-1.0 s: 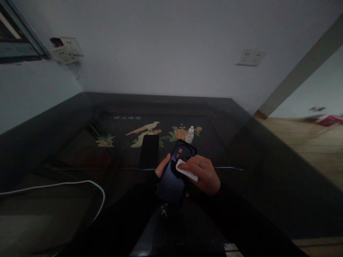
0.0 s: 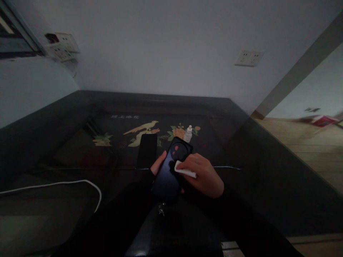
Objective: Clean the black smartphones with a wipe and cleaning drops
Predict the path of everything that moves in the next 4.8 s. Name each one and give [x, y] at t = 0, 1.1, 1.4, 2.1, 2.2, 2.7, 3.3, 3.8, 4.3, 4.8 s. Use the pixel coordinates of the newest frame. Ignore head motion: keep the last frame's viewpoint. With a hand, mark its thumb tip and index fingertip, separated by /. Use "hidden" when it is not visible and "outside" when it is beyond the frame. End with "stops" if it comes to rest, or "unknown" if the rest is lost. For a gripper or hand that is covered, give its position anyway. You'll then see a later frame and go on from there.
black phone case with round camera ring: [172, 170] [171, 168] [176, 172] [177, 180] [178, 183] [178, 183] [175, 176] [176, 173] [177, 173] [178, 175]
white wipe: [184, 171] [176, 188] [171, 193] [195, 154] [194, 155] [194, 154] [198, 152] [195, 155] stops
left hand: [168, 152]/[184, 157] [165, 150]/[184, 154] [172, 155]/[187, 156] [174, 159]/[195, 171] [175, 161]/[196, 172] [175, 160]/[196, 175] [170, 156]/[192, 167] [170, 156]/[184, 158] [172, 159]/[180, 153] [174, 160]/[182, 154]
right hand: [180, 172]/[177, 171] [173, 188]/[168, 186] [170, 188]/[165, 187] [188, 157]/[186, 156] [189, 155]/[187, 154] [190, 154]/[188, 153] [194, 152]/[192, 152] [191, 154]/[191, 156] stops

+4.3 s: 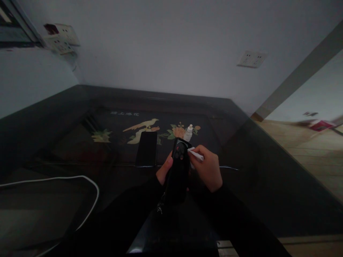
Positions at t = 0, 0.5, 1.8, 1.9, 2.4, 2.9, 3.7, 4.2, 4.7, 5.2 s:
black phone case with round camera ring: [176, 171] [177, 173] [179, 176] [179, 179] [179, 179] [176, 176] [174, 174] [177, 178] [175, 174] [175, 174]
white wipe: [195, 154] [196, 153] [197, 152] [196, 152] [188, 162] [189, 162] [190, 162] [187, 162] [194, 157] [188, 168]
left hand: [172, 157]/[180, 152] [174, 158]/[182, 153] [174, 159]/[187, 159] [175, 160]/[191, 164] [176, 160]/[195, 170] [172, 157]/[190, 162] [170, 154]/[178, 151] [175, 158]/[187, 156] [170, 156]/[185, 155] [171, 155]/[182, 150]
right hand: [190, 154]/[191, 158] [190, 153]/[191, 156] [192, 153]/[191, 155] [191, 153]/[189, 154] [186, 160]/[183, 159] [184, 165]/[182, 164] [187, 163]/[185, 162] [184, 162]/[180, 160] [192, 159]/[188, 157] [186, 168]/[181, 166]

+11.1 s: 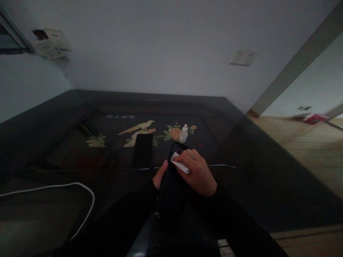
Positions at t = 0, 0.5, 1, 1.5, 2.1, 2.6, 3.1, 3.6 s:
black phone case with round camera ring: [174, 178] [173, 177] [172, 175] [172, 175] [172, 175] [172, 175] [171, 174] [171, 164]
white wipe: [180, 164] [180, 168] [190, 159] [190, 160] [182, 170] [184, 168] [189, 163] [193, 156]
left hand: [168, 158]/[177, 155] [167, 159]/[177, 156] [166, 159]/[178, 155] [166, 159]/[177, 155] [166, 158]/[179, 155] [166, 158]/[177, 154] [164, 158]/[179, 157] [159, 153]/[164, 147]
right hand: [177, 165]/[174, 164] [178, 167]/[175, 167] [186, 160]/[186, 160] [186, 161]/[186, 160] [179, 171]/[177, 170] [181, 169]/[179, 168] [184, 164]/[185, 163] [188, 152]/[189, 155]

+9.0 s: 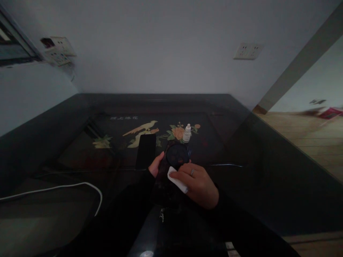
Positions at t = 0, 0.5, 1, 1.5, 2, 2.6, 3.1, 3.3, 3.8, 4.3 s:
black phone case with round camera ring: hidden hidden [177, 178] [168, 168] [170, 171] [173, 173] [165, 165] [165, 166] [170, 172] [169, 170]
white wipe: [176, 181] [181, 178] [176, 174] [165, 174] [161, 168] [159, 171] [175, 166] [177, 168] [159, 178] [165, 189]
right hand: [176, 179]/[171, 178] [180, 176]/[174, 175] [174, 172]/[170, 170] [169, 186]/[162, 183] [165, 179]/[155, 168] [163, 181]/[152, 170] [179, 173]/[168, 169] [180, 175]/[169, 171] [163, 189]/[149, 183] [170, 197]/[157, 192]

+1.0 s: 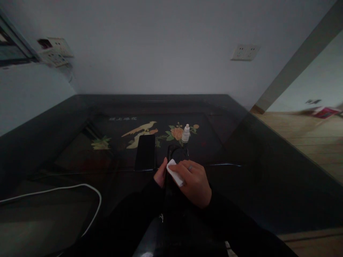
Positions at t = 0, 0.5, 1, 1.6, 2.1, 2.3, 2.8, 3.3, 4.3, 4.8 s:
black phone case with round camera ring: [176, 178] [166, 168] [169, 171] [172, 173] [163, 165] [164, 166] [169, 171] [168, 170] [166, 168] hidden
white wipe: [175, 173] [164, 174] [160, 168] [157, 171] [173, 166] [176, 168] [157, 178] [164, 189] [183, 170] [188, 162]
left hand: [169, 158]/[180, 161] [156, 149]/[175, 148] unknown
right hand: [172, 172]/[169, 170] [168, 185]/[161, 182] [163, 179]/[153, 168] [162, 180]/[151, 170] [177, 172]/[167, 169] [179, 174]/[168, 171] [161, 189]/[148, 183] [169, 196]/[156, 192] [187, 177]/[175, 173] [190, 171]/[183, 163]

